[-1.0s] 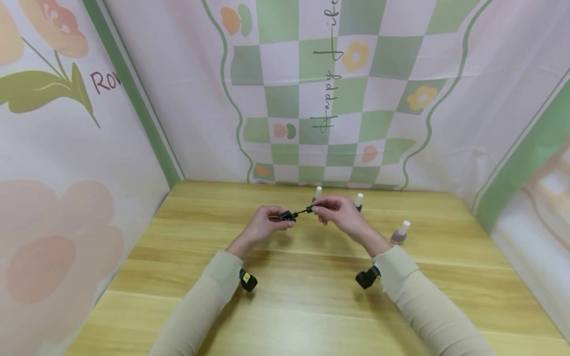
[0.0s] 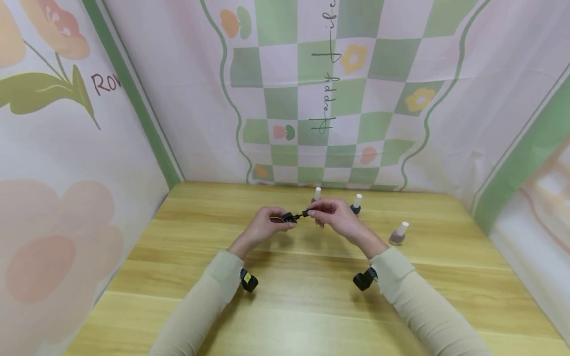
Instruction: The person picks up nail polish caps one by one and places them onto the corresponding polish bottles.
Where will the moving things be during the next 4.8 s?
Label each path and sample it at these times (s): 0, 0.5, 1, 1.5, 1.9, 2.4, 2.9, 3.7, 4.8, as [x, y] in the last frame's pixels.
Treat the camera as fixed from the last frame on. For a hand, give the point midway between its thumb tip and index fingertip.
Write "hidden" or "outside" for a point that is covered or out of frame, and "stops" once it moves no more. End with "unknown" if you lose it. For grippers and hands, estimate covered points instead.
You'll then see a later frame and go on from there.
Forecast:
right hand: [321, 210] [318, 212] [317, 214] [316, 217] [321, 220] [318, 214] [323, 221] stops

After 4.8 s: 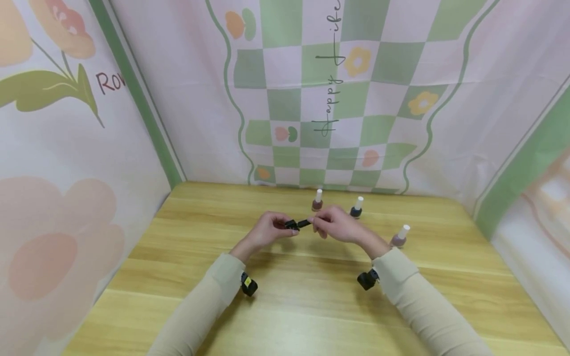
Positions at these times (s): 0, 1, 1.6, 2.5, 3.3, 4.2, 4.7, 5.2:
right hand: [324, 226] [319, 225] [321, 226] [319, 224] [320, 223] [318, 223] [318, 225] [311, 219]

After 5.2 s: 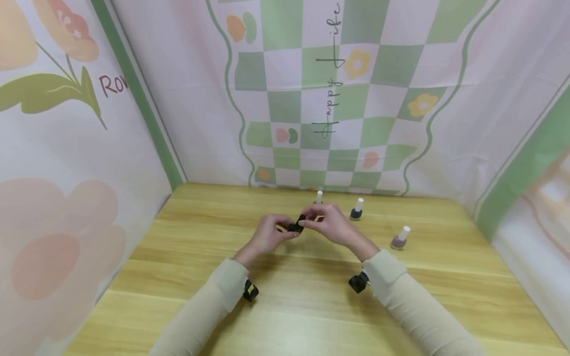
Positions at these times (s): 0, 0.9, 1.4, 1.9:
black nail polish bottle: [295, 227] [280, 223] [273, 220] [266, 221]
black nail polish brush cap: [302, 219] [285, 215] [275, 212] [267, 213]
left hand: [311, 231] [294, 225] [286, 222] [278, 221]
right hand: [312, 221] [297, 216] [288, 213] [280, 214]

